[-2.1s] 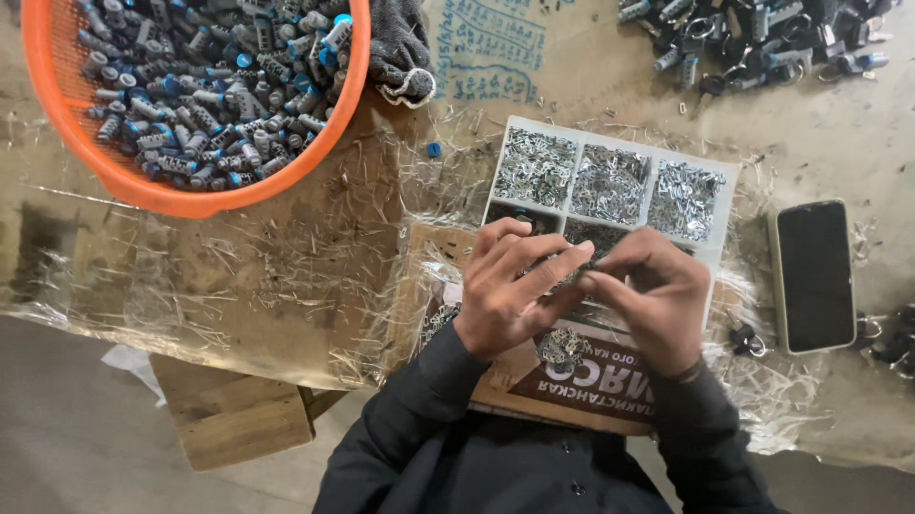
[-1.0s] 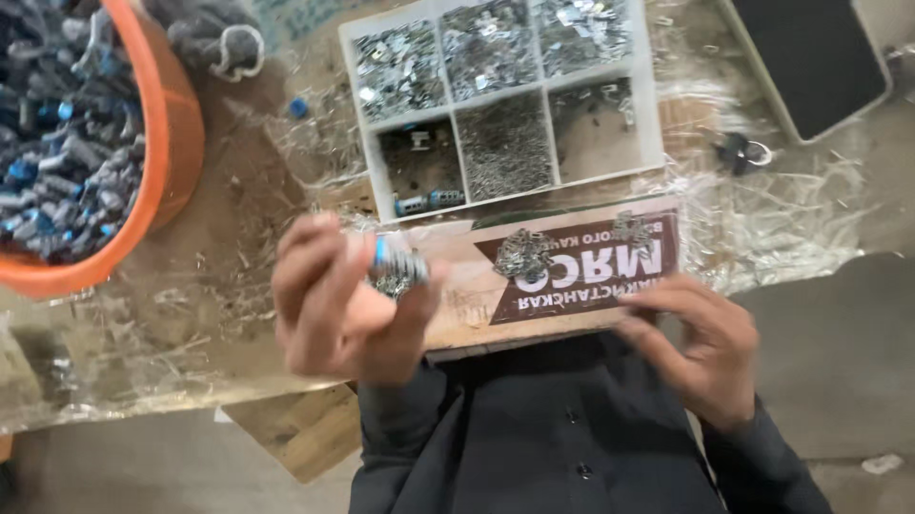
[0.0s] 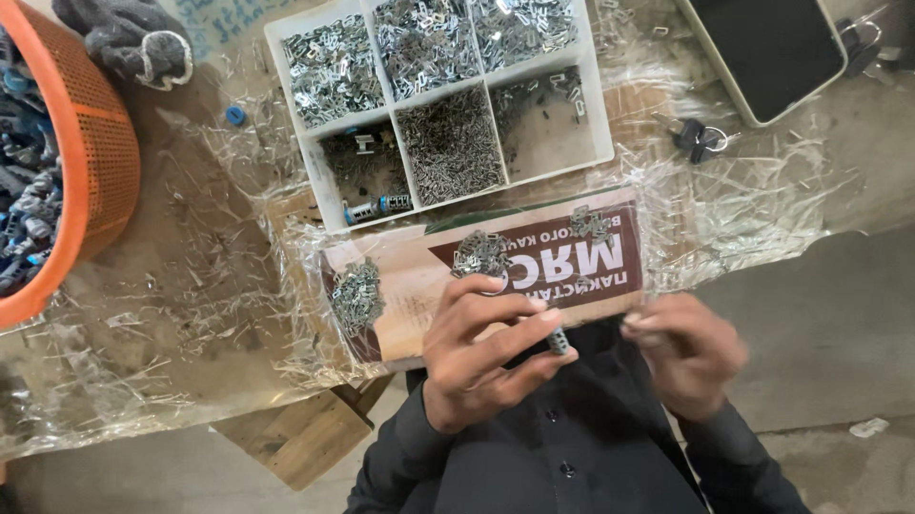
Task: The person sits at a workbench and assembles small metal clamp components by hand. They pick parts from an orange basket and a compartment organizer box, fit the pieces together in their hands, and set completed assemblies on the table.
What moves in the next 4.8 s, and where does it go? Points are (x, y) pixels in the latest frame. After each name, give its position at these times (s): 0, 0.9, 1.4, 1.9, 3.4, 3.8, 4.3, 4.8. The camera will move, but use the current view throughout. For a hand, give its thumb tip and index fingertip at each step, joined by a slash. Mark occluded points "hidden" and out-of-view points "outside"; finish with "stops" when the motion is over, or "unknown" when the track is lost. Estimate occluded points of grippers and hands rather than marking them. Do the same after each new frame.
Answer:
slotted metal cylinder with blue cap: (558, 340) (569, 330) (502, 314) (470, 310) (546, 326) (548, 327) (553, 325) (556, 348)
left hand: (568, 358)/(551, 317) (571, 347)/(560, 308) (521, 342)/(486, 298) (488, 329)/(447, 293) (559, 345)/(529, 303) (555, 346)/(534, 306) (554, 344)/(536, 309) (541, 362)/(522, 330)
right hand: (638, 322)/(639, 315) (587, 328)/(589, 317) (608, 327)/(614, 317) (552, 319)/(577, 266) (571, 315)/(581, 315) (585, 317)/(587, 304) (570, 315)/(572, 304) (567, 354)/(554, 315)

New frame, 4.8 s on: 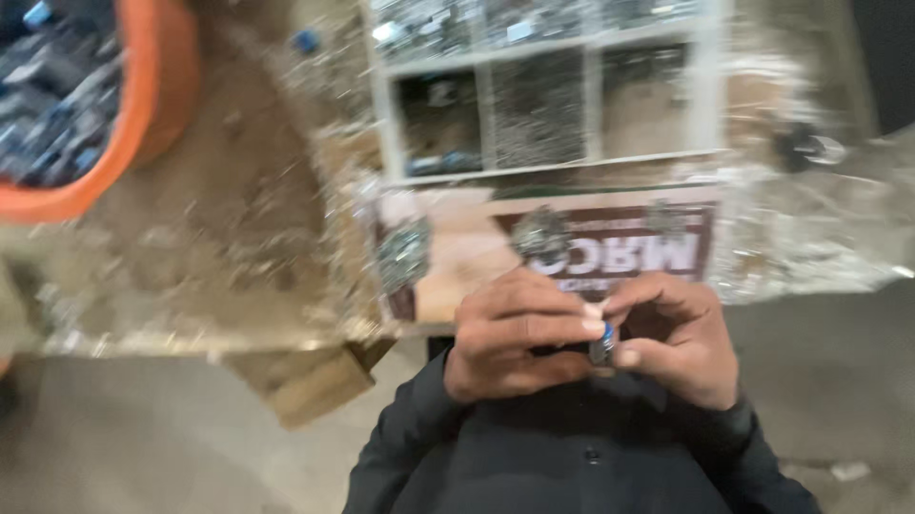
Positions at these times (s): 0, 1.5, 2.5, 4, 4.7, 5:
slotted metal cylinder with blue cap: (603, 344) (558, 334) (581, 332) (586, 333) (578, 331) (547, 316)
left hand: (586, 356)/(580, 320) (562, 356)/(547, 308) (578, 350)/(566, 309) (589, 355)/(576, 307) (578, 354)/(564, 309) (561, 340)/(536, 295)
right hand: (609, 351)/(602, 310) (603, 348)/(606, 321) (599, 332)/(602, 306) (643, 339)/(656, 331) (600, 320)/(619, 291) (578, 325)/(580, 274)

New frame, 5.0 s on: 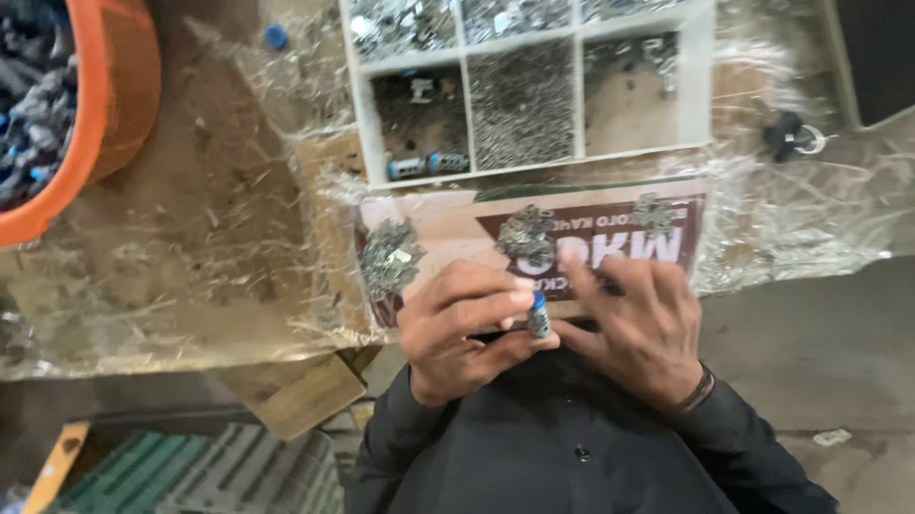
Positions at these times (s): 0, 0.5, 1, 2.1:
slotted metal cylinder with blue cap: (538, 317) (588, 332) (589, 326) (597, 330)
left hand: (553, 340)/(526, 297) (589, 353)/(576, 310) (584, 345)/(579, 304) (602, 356)/(590, 310)
right hand: (569, 321)/(570, 270) (636, 303)/(649, 294) (618, 330)/(613, 326) (605, 333)/(605, 316)

